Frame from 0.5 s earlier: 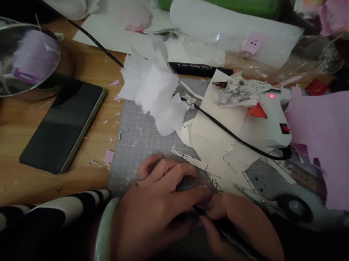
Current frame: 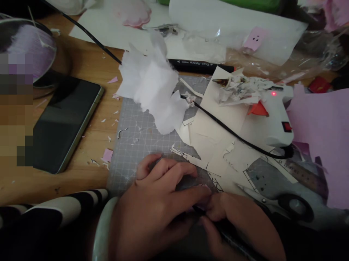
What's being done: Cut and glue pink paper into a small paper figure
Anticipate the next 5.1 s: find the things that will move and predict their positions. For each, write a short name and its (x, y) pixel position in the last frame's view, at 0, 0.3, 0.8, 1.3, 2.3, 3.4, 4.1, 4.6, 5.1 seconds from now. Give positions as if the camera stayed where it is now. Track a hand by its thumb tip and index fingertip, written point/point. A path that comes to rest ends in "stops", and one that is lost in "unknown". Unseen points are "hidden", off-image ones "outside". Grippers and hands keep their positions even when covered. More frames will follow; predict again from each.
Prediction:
black marker pen: (229, 236) (230, 237) (230, 237) (231, 239) (241, 232) (245, 233) (242, 237) (244, 233) (242, 231)
right hand: (211, 212)/(206, 221) (209, 212)/(206, 222) (211, 212)/(206, 224) (211, 214)/(207, 224) (223, 203)/(224, 219) (224, 207)/(228, 225) (222, 206)/(226, 226) (223, 206)/(228, 224) (222, 203)/(221, 220)

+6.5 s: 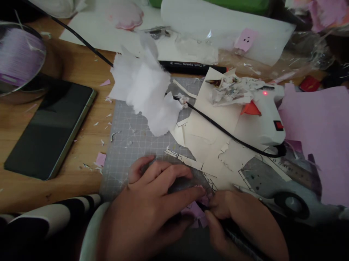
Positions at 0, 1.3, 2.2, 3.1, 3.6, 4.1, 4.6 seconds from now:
black marker pen: (232, 232) (230, 233) (232, 233) (236, 234) (218, 237) stops
small pink paper figure: (196, 211) (195, 211) (196, 210) (197, 211) (196, 205) (194, 203) (194, 202)
left hand: (190, 204)/(207, 193) (189, 204)/(207, 194) (188, 203)/(207, 193) (188, 200)/(206, 193) (186, 201)/(205, 194) (184, 199)/(204, 189) (184, 197)/(203, 190)
right hand: (218, 206)/(215, 225) (214, 208)/(211, 227) (215, 206)/(209, 222) (217, 205)/(216, 225) (197, 215)/(201, 231) (206, 216)/(202, 225) (203, 218)/(202, 231)

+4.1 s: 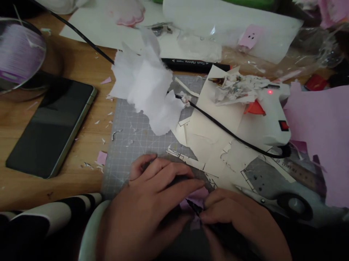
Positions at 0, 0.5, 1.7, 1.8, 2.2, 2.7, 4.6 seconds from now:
black marker pen: (219, 235) (219, 237) (225, 233) (223, 233) (225, 231) (241, 227) (236, 239)
small pink paper figure: (195, 204) (196, 203) (195, 207) (195, 207) (195, 207) (199, 211) (198, 209)
right hand: (208, 217)/(204, 226) (205, 219)/(204, 232) (212, 214)/(208, 227) (208, 213)/(204, 226) (212, 209)/(207, 225) (218, 209)/(223, 220) (215, 221)/(223, 239)

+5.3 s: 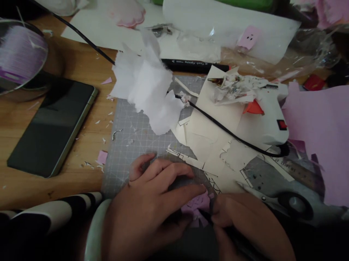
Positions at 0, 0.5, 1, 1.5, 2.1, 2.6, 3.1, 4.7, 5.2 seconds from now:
black marker pen: (234, 238) (231, 238) (233, 226) (228, 225) (269, 213) outside stops
small pink paper figure: (197, 207) (197, 207) (195, 205) (194, 205) (195, 212) (198, 227) (198, 227) hidden hidden
large rolled pink paper sheet: (323, 133) (323, 133) (323, 133) (323, 133) (323, 133) (323, 133) (323, 133) (323, 133) (306, 154)
metal ruler: (298, 172) (298, 172) (298, 172) (298, 172) (298, 172) (298, 172) (302, 164) (247, 155) (247, 155)
left hand: (187, 201)/(207, 191) (185, 201)/(207, 191) (185, 201)/(203, 182) (185, 202)/(203, 185) (193, 224)/(192, 203) (169, 183)/(188, 172) (157, 137)/(161, 112) outside outside
right hand: (217, 219)/(221, 238) (218, 218)/(223, 238) (214, 209)/(218, 218) (213, 204)/(210, 215) (252, 195)/(239, 184) (263, 192)/(244, 179) (341, 185)/(337, 191) unknown

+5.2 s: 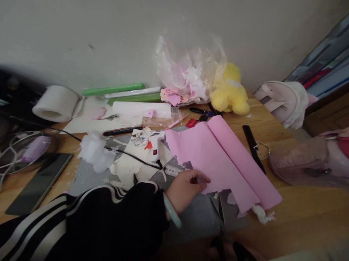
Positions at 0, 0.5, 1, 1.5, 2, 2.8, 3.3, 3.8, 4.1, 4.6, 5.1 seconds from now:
black-handled scissors: hidden (213, 230) (206, 220) (205, 216) (204, 221) (203, 223) (204, 223) (202, 218) (204, 217) (204, 214) (208, 213)
large rolled pink paper sheet: (221, 159) (216, 162) (217, 162) (216, 162) (216, 165) (217, 165) (216, 165) (219, 170) (220, 170) (222, 171) (224, 171)
left hand: (205, 186)/(210, 183) (196, 187)/(204, 179) (196, 194)/(201, 178) (198, 188)/(200, 177) (195, 192)/(199, 179) (196, 196)/(200, 182) (196, 197)/(200, 177) (196, 206)/(201, 179) (195, 207)/(199, 176) (192, 211)/(199, 177) (190, 210)/(198, 175)

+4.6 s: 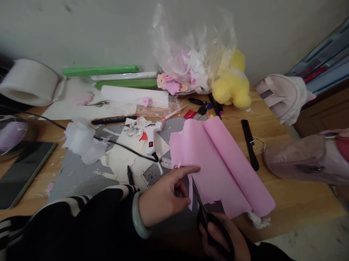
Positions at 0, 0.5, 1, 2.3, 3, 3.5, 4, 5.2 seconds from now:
small pink paper figure: hidden hidden hidden (80, 240) (92, 236) (117, 192) stops
black-handled scissors: (202, 208) (205, 208) (216, 207) (196, 187) (165, 191) (165, 191) hidden hidden
large rolled pink paper sheet: (219, 165) (220, 165) (218, 163) (212, 160) stops
narrow pink paper strip: (191, 193) (191, 193) (190, 195) (112, 190) (70, 194) (60, 183) (66, 189) (54, 185)
white hot glue gun: (148, 133) (148, 133) (148, 133) (148, 133) (148, 133) (148, 133) hidden (139, 188)
left hand: (189, 204)/(197, 171) (187, 204)/(195, 169) (183, 206)/(203, 171) (112, 199)/(134, 172) (83, 193)/(88, 174) (69, 186)/(67, 171) (76, 189)/(71, 187) (51, 181)/(53, 182)
right hand: (207, 218)/(204, 236) (210, 220)/(209, 240) (223, 211)/(231, 236) (205, 194)/(204, 183) (111, 216)/(107, 215) (85, 209)/(102, 201) unknown

